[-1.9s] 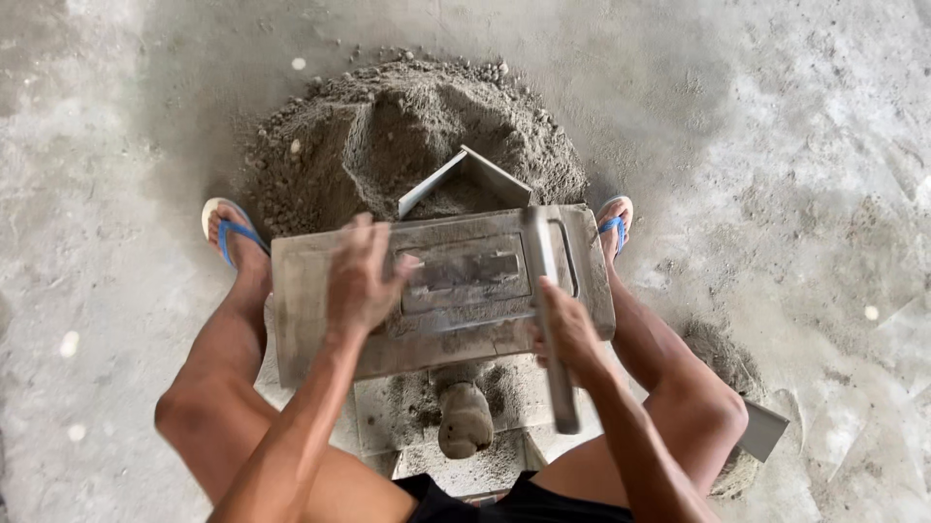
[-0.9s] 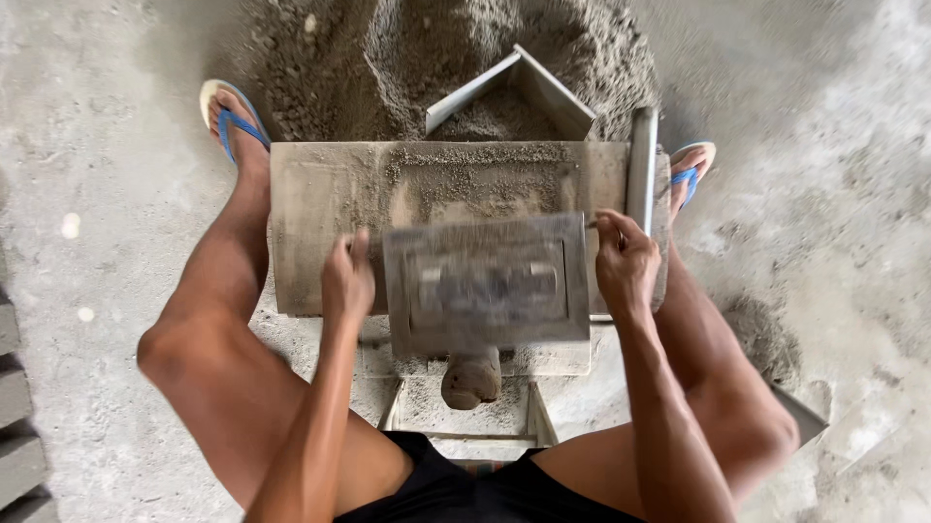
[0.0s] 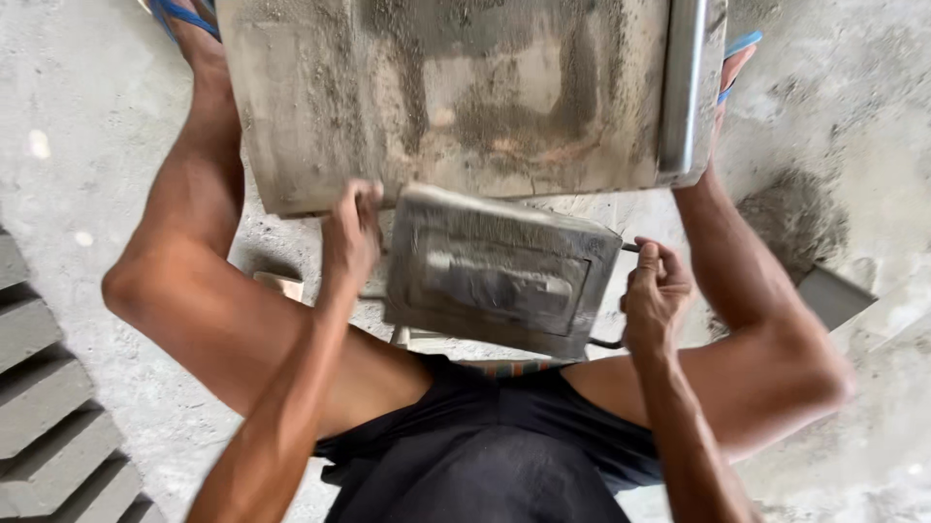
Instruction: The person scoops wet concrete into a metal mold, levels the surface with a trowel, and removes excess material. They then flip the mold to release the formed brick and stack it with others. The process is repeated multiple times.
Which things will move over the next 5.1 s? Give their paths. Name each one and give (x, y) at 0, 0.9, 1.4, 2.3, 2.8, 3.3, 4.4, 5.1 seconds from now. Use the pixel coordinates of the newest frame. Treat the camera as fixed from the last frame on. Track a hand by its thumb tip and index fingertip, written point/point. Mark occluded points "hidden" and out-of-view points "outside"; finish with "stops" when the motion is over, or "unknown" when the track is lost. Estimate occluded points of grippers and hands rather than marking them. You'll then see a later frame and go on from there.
metal brick mold with handles: (499, 272) (495, 266) (507, 235) stops
metal mold lid with raised grip: (498, 280) (505, 364) (515, 301) (312, 112) (271, 107) (311, 151) stops
left hand: (377, 187)/(383, 205) (402, 249)/(404, 261) (534, 352)/(518, 295) (358, 146)/(308, 122) (332, 131)/(292, 126) (405, 250)/(428, 257) unknown
right hand: (655, 248)/(640, 246) (592, 248)/(594, 248) (601, 341)/(589, 306) (350, 114)/(318, 65) (432, 112)/(401, 59) (585, 253)/(582, 261) unknown

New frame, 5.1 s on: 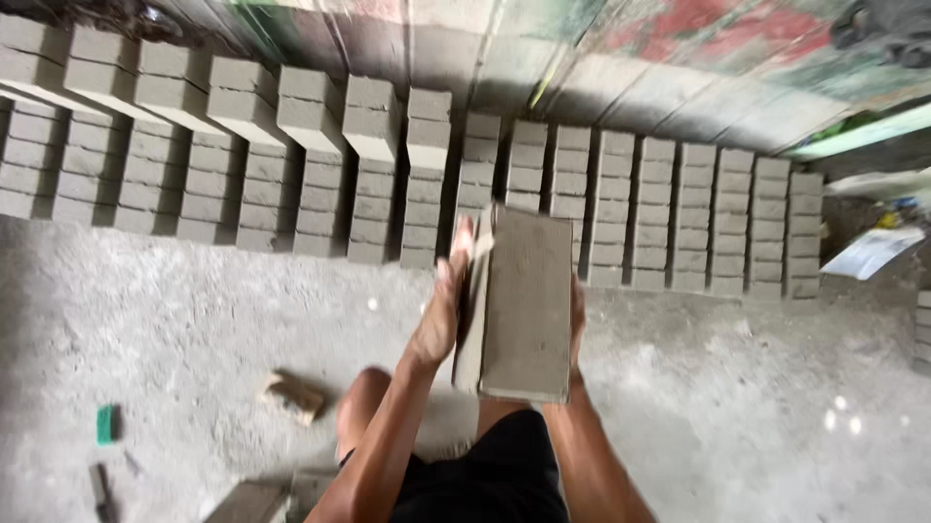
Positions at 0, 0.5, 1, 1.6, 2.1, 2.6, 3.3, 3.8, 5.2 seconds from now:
fresh concrete brick: (521, 302) (559, 62) (503, 125) (498, 113) (496, 104) (494, 100) hidden hidden hidden
dark rectangular base plate: (512, 312) (550, 118) (499, 170) (495, 147) (494, 140) (493, 163) (456, 242) outside outside
left hand: (437, 257)/(470, 215) (510, 91)/(516, 69) (473, 130)/(476, 122) (474, 108)/(471, 121) (470, 108)/(487, 118) (470, 137)/(474, 147) (381, 350)/(366, 346) outside outside
right hand: (581, 278)/(552, 238) (594, 109)/(552, 87) (523, 132)/(504, 135) (521, 112)/(495, 121) (516, 108)/(492, 118) (507, 158)/(501, 160) (482, 203)/(509, 184) outside outside

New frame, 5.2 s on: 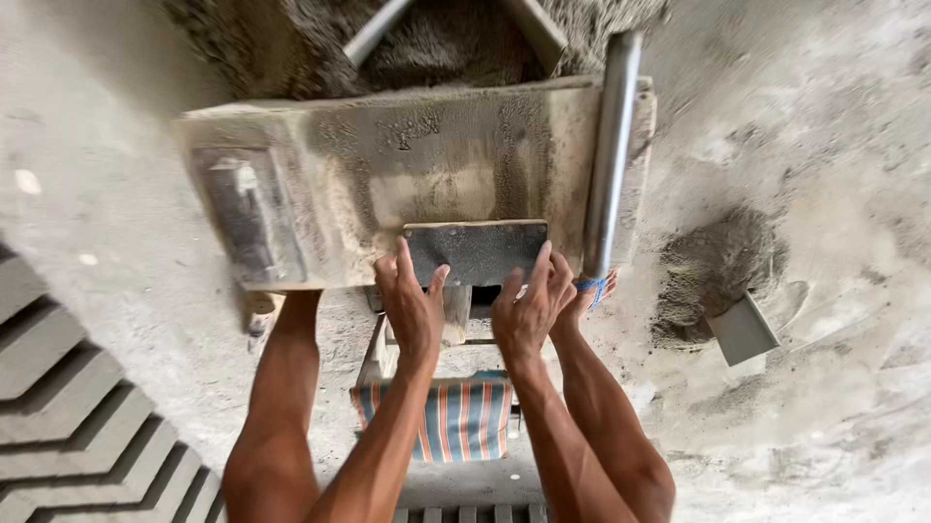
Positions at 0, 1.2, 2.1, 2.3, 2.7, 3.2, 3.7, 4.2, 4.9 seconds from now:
metal brick mold with handles: (473, 301) (473, 301) (473, 301) (464, 287) (458, 350) (440, 209) stops
dark rectangular base plate: (476, 253) (431, 226) (436, 219) (436, 219) (436, 219) (436, 219) (436, 219) hidden hidden
flat metal scraper plate: (378, 29) (378, 29) (378, 29) (378, 29) (378, 29) (378, 29) (378, 29) outside outside
flat metal scraper plate: (535, 32) (535, 32) (535, 32) (535, 32) (535, 32) (535, 32) (535, 32) outside outside
left hand: (446, 281)/(401, 253) (390, 242)/(341, 211) (378, 290)/(363, 288) (375, 271)/(373, 274) (344, 331)/(346, 352) (273, 196)/(302, 214) (348, 72)/(333, 54) (333, 6)/outside (315, 42)/(317, 57)
right hand: (522, 280)/(546, 250) (502, 249)/(528, 221) (546, 295)/(554, 267) (542, 281)/(546, 270) (558, 333)/(560, 348) (591, 190)/(570, 191) (559, 67)/(567, 49) outside outside/(504, 23)

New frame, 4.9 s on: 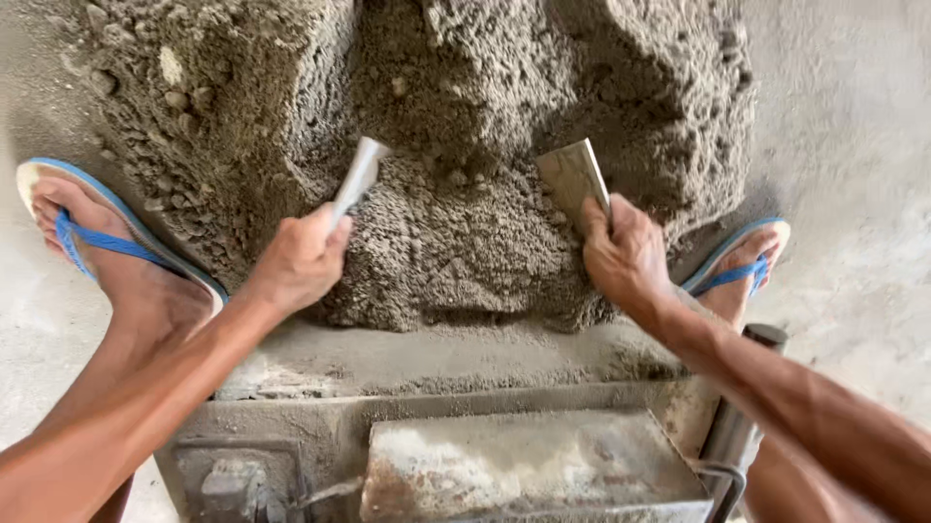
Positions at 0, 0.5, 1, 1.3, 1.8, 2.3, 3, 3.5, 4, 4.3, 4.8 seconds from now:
flat metal scraper plate: (354, 186) (408, 162) (438, 347) outside outside outside (384, 181) (340, 236) outside outside outside
flat metal scraper plate: (576, 186) (579, 164) (836, 311) outside outside outside (463, 289) (512, 343) outside outside outside
left hand: (349, 236)/(346, 247) (394, 263)/(403, 216) (411, 427)/(402, 369) outside outside outside (364, 209)/(356, 204) (329, 256)/(314, 256) outside outside outside
right hand: (588, 202)/(590, 238) (584, 203)/(570, 231) (777, 379)/(730, 335) outside outside outside (489, 288)/(507, 295) (537, 345)/(548, 340) outside outside outside

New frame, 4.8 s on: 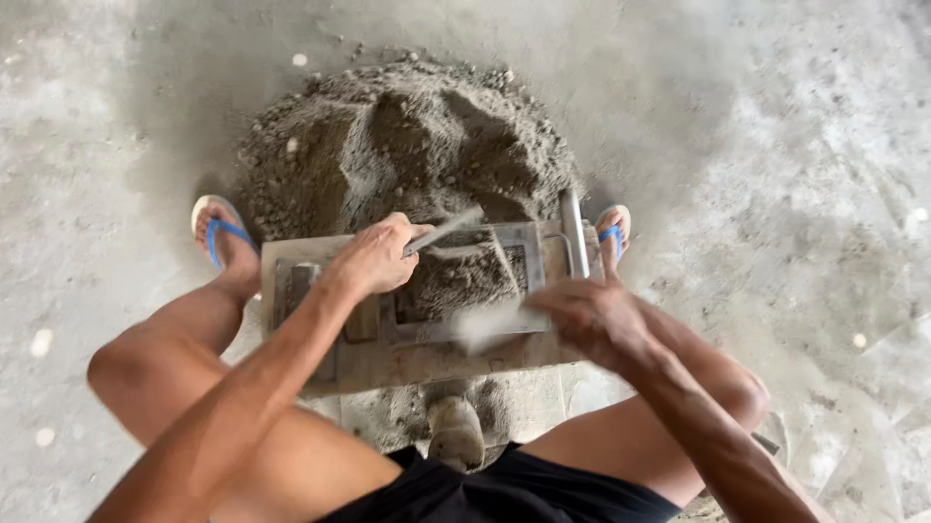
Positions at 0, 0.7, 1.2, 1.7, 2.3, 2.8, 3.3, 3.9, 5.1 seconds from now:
flat metal scraper plate: (441, 232) (405, 237) (410, 246) (442, 248) (389, 160) (422, 197) stops
flat metal scraper plate: (502, 323) (463, 259) (515, 230) (488, 298) (524, 160) (481, 189) stops
wooden tamper block: (231, 505) (231, 505) (231, 505) (231, 505) (231, 505) (231, 505) (231, 505) (231, 505) (434, 289)
left hand: (413, 274)/(418, 257) (398, 290)/(387, 269) (415, 301)/(405, 283) (394, 281)/(417, 266) (380, 167)/(372, 154) (400, 193)/(389, 201) (340, 290)/(341, 312) (192, 440)/(153, 429) (475, 317)/(443, 272)
right hand: (548, 322)/(533, 321) (523, 275)/(494, 260) (541, 284)/(526, 278) (553, 312)/(541, 309) (536, 165)/(534, 167) (502, 183)/(511, 175) (578, 284)/(574, 308) (110, 379)/(159, 372) (588, 256)/(593, 246)

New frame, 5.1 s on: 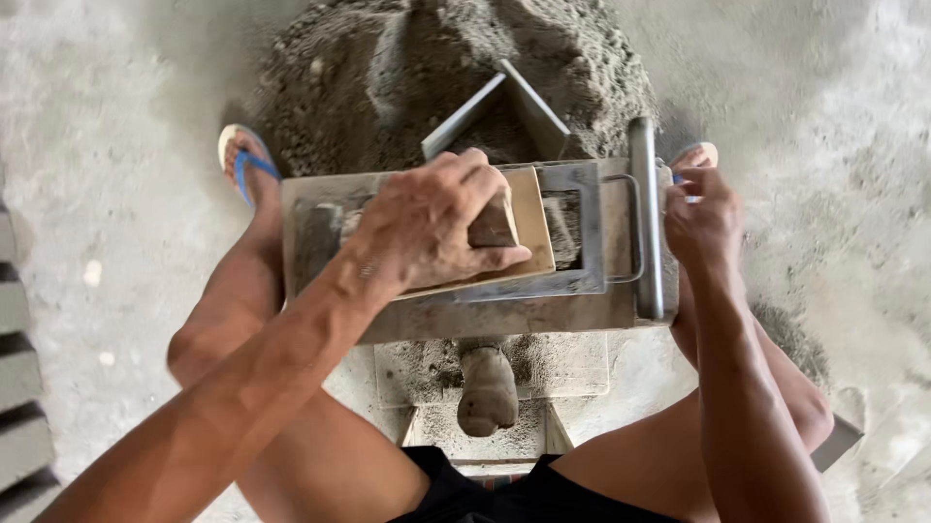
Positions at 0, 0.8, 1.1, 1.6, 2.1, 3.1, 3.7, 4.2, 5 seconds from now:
steel pipe: (646, 218) (718, 199) (755, 256) (614, 246) (620, 264) (556, 303) (525, 301) (640, 247) (555, 307)
wooden tamper block: (473, 230) (518, 227) (508, 238) (505, 221) (504, 226) (503, 238) (504, 232) (510, 234) (275, 249)
left hand: (525, 267)/(486, 207) (574, 263)/(552, 213) (555, 266)/(530, 205) (457, 290)/(448, 199) (457, 293)/(447, 203) (459, 291)/(449, 202) (462, 285)/(449, 197) (535, 280)/(516, 218) (321, 284)/(259, 224)
right hand: (673, 194)/(679, 181) (721, 172)/(699, 193) (749, 145)/(716, 171) (593, 247)/(581, 248) (596, 264)/(584, 250) (530, 258)/(527, 296) (518, 269)/(512, 295) (628, 244)/(636, 259) (341, 267)/(308, 212)

